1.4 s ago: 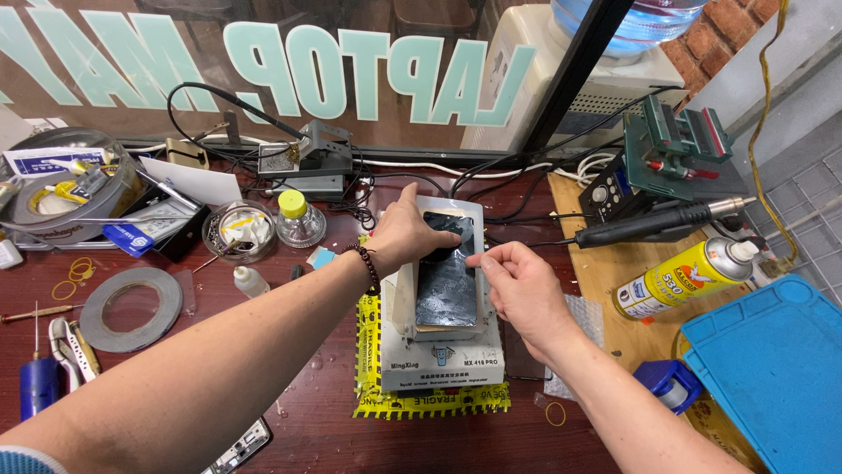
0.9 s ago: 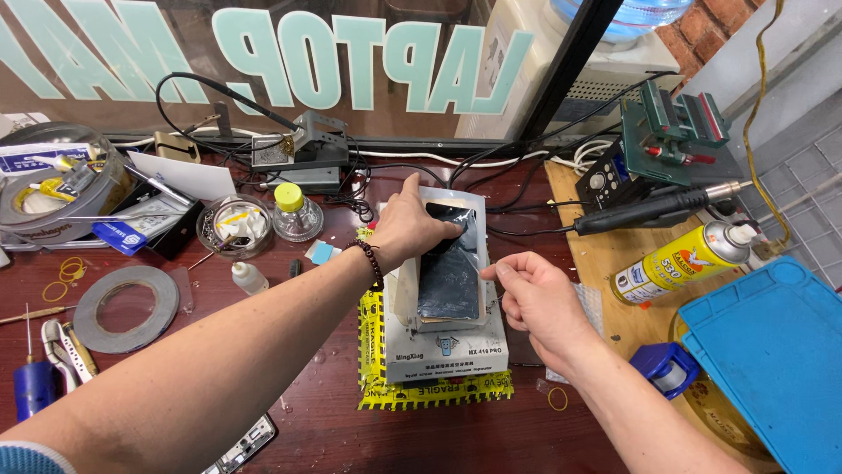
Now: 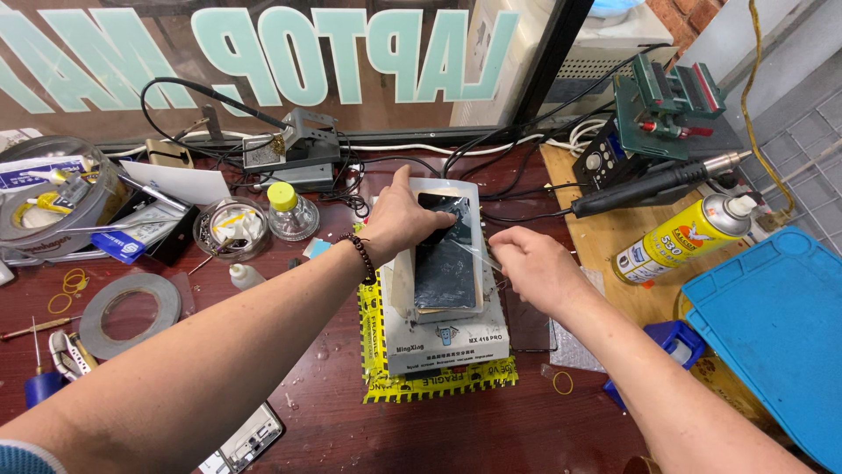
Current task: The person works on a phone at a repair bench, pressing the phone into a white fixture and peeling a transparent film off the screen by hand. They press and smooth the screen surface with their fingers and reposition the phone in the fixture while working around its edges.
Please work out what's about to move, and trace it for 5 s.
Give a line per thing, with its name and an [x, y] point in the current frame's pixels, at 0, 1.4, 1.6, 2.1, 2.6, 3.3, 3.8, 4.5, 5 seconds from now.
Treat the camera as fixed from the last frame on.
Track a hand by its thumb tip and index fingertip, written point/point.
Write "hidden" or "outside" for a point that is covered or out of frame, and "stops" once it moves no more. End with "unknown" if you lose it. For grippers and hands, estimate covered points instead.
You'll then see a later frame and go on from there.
black phone screen: [445, 252] [445, 252] [445, 252] [445, 252] [445, 252] [452, 263] [438, 230] stops
translucent white mat: [439, 248] [439, 248] [439, 248] [439, 248] [439, 248] [445, 254] [429, 224] stops
transparent film: [479, 253] [448, 238] [453, 243] [459, 247] [465, 257] [464, 253] [447, 220] [448, 225] [456, 230]
left hand: [452, 222]/[404, 168] [450, 223]/[396, 166] [451, 221]/[397, 165] [449, 219]/[396, 164] [448, 220]/[395, 162] [423, 195]/[418, 184] [385, 167]/[392, 164] [430, 248]/[441, 206] [435, 294]/[435, 205]
right hand: [501, 250]/[492, 249] [478, 245]/[478, 259] [479, 247]/[467, 258] [495, 257]/[494, 271] [510, 267]/[510, 280] [496, 253]/[494, 267] [475, 219]/[462, 228] [471, 225]/[458, 235] [486, 236]/[470, 245]

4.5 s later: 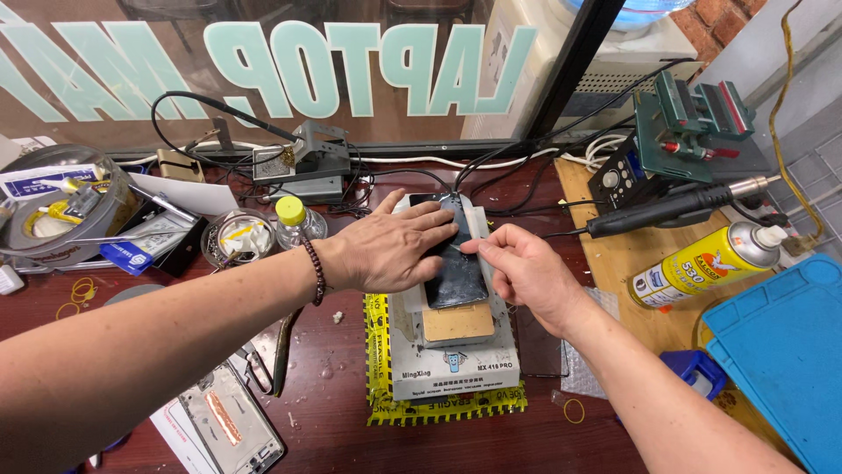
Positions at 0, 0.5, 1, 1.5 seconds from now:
transparent film: [459, 244] [467, 250] [469, 255] [470, 258]
left hand: [440, 267]/[452, 223] [444, 315]/[446, 222] [451, 299]/[448, 223] [449, 251]/[451, 230]
right hand: [483, 245]/[469, 254] [498, 257]/[481, 265] [500, 266]/[485, 271] [499, 268]/[483, 272]

